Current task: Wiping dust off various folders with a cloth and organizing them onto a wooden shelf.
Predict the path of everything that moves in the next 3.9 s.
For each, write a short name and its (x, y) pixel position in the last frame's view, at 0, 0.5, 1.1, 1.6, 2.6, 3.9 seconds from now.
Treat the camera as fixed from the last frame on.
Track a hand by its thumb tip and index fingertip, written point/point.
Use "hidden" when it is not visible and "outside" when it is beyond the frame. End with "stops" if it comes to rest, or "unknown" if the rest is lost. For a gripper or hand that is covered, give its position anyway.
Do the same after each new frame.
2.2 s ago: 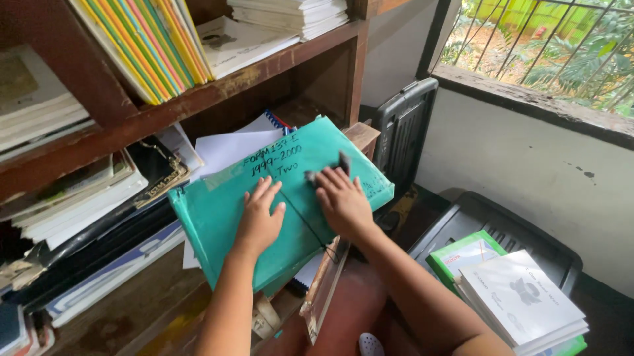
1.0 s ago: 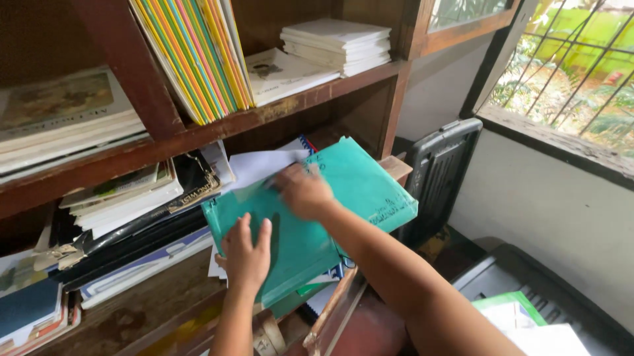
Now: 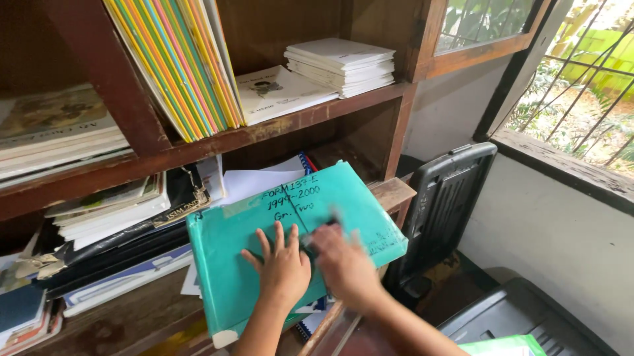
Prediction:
teal envelope folder with black cord: (293, 242) (293, 242) (293, 242) (293, 243) (184, 203) outside
red and black plaid cloth: (322, 232) (325, 232) (346, 198) (382, 193) (284, 282) outside
left hand: (303, 255)/(291, 228) (314, 248)/(304, 224) (318, 246)/(305, 223) (314, 245)/(302, 222) (221, 306)/(196, 302) (267, 17)/(218, 5)
right hand: (324, 261)/(316, 236) (331, 256)/(321, 223) (343, 222)/(335, 195) (376, 205)/(372, 201) (278, 296)/(274, 280) (380, 19)/outside

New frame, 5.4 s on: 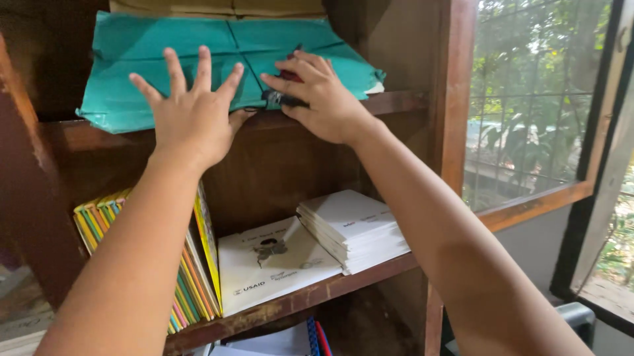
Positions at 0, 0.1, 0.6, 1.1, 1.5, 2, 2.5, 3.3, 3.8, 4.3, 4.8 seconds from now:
teal envelope folder with black cord: (233, 69) (236, 65) (252, 70) (244, 72) (241, 67) (241, 65) (232, 7) (237, 32) (225, 19) (222, 32) (210, 39)
red and black plaid cloth: (287, 84) (290, 82) (310, 81) (321, 76) (314, 62) (315, 60) (335, 27) (267, 78) (239, 67) (233, 73) (269, 179)
left hand: (244, 111)/(237, 68) (249, 109)/(241, 66) (230, 89)/(213, 72) (213, 79)/(167, 66) (209, 76)/(120, 59) (212, 70)/(134, 58) (190, 39)/outside (228, 81)/(211, 85) (265, 50)/(240, 81) (258, 72)/(228, 96) (283, 199)/(229, 154)
right hand: (291, 109)/(265, 79) (293, 104)/(268, 78) (314, 84)/(318, 36) (316, 83)/(348, 42) (310, 68)/(351, 40) (316, 67)/(356, 40) (336, 38)/(359, 5) (283, 85)/(286, 77) (262, 71)/(278, 96) (258, 81)/(269, 97) (288, 184)/(279, 161)

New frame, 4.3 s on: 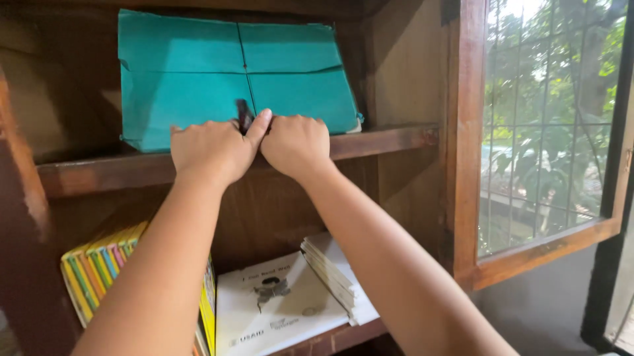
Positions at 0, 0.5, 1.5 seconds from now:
teal envelope folder with black cord: (236, 81) (224, 92) hidden
red and black plaid cloth: (245, 116) (279, 225) outside
left hand: (269, 117)/(239, 137) (293, 247)/(239, 199) outside
right hand: (269, 124)/(279, 136) (298, 228)/(289, 207) outside

